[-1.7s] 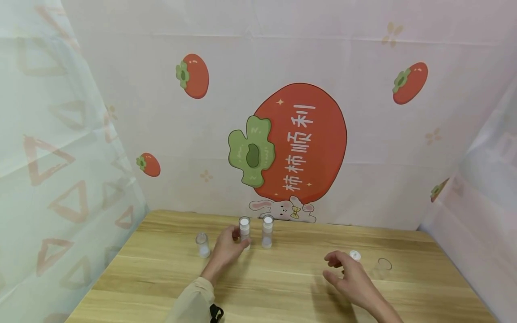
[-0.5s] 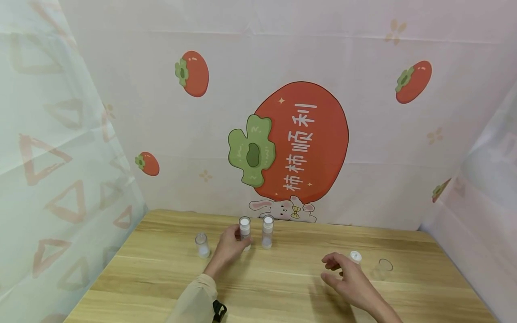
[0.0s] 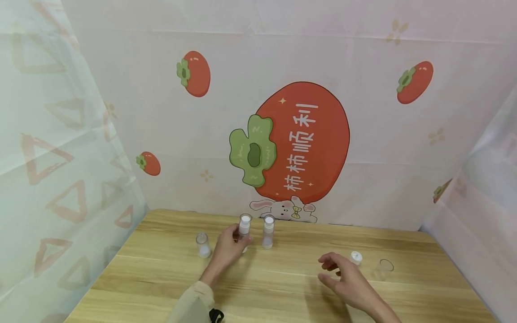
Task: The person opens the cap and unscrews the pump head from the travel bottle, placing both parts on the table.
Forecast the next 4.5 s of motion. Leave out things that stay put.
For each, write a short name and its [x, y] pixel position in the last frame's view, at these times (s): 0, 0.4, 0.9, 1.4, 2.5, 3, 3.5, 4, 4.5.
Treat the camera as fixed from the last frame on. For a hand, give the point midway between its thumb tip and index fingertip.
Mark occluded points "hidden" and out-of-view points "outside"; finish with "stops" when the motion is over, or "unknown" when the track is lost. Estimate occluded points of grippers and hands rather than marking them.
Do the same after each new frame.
clear travel bottle body: [244, 238] [249, 239] [264, 243] [273, 250] [289, 266] [291, 270] [293, 270] [292, 270] [288, 268]
white pump head: [245, 223] [256, 226] [276, 235] [289, 245] [307, 266] [310, 269] [310, 271] [310, 270] [304, 267]
clear plastic cap: [246, 221] [258, 223] [280, 233] [293, 243] [311, 267] [315, 269] stops
left hand: [245, 234] [254, 236] [270, 245] [281, 253] [294, 271] [299, 278] [300, 280] [298, 280] [294, 277]
right hand: [314, 269] [311, 270] [308, 267] [303, 265] [297, 270] [300, 269] [300, 271] [300, 270] [302, 268]

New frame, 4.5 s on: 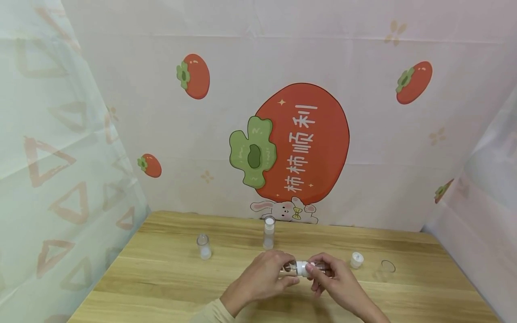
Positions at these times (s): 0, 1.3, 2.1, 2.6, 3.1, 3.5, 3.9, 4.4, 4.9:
clear plastic cap: [318, 269] [351, 271] [368, 278] [374, 281] [375, 281] stops
right hand: [303, 269] [340, 270] [360, 277] [365, 280] [368, 282] [370, 278] [368, 275] [360, 270] [339, 270]

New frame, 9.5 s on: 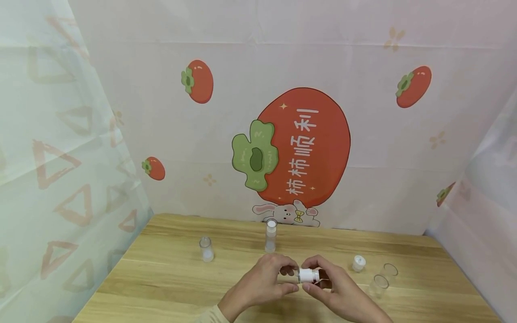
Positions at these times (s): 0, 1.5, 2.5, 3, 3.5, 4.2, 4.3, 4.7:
clear travel bottle body: [288, 276] [289, 275] [278, 269] [255, 257] [241, 252] [231, 249] stops
white pump head: [309, 275] [310, 274] [317, 273] [323, 274] [331, 277] [335, 279] stops
left hand: [296, 283] [297, 281] [282, 274] [261, 257] [244, 252] [231, 247] stops
right hand: [299, 280] [299, 277] [304, 273] [310, 275] [319, 277] [324, 279] stops

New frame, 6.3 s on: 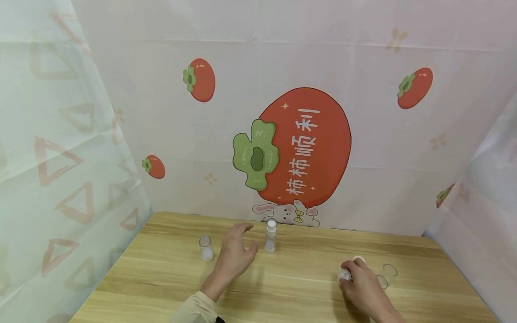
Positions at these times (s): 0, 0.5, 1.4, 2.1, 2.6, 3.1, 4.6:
clear travel bottle with white pump: [271, 236] [271, 236] [271, 236] [271, 236] [278, 237] [288, 251] [302, 272]
clear plastic cap: [272, 225] [272, 225] [272, 225] [271, 227] [284, 229] [298, 246] [315, 271]
left hand: [251, 235] [260, 240] [269, 237] [271, 238] [277, 241] [286, 258] [300, 283]
right hand: [339, 277] [337, 273] [323, 277] [316, 281] [313, 279] [309, 271] [301, 274]

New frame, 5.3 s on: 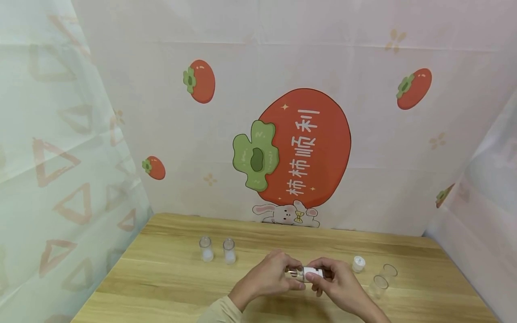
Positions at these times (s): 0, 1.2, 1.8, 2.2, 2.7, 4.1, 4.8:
clear travel bottle with white pump: [302, 274] [300, 269] [292, 266] [289, 264] [288, 265] [288, 266] [295, 271]
clear plastic cap: [316, 274] [320, 268] [329, 267] [335, 271] [343, 278] [356, 294] hidden
left hand: [302, 284] [301, 281] [291, 274] [287, 273] [287, 274] [287, 275] [293, 279]
right hand: [302, 275] [305, 271] [314, 266] [322, 269] [334, 281] [345, 290] [317, 271]

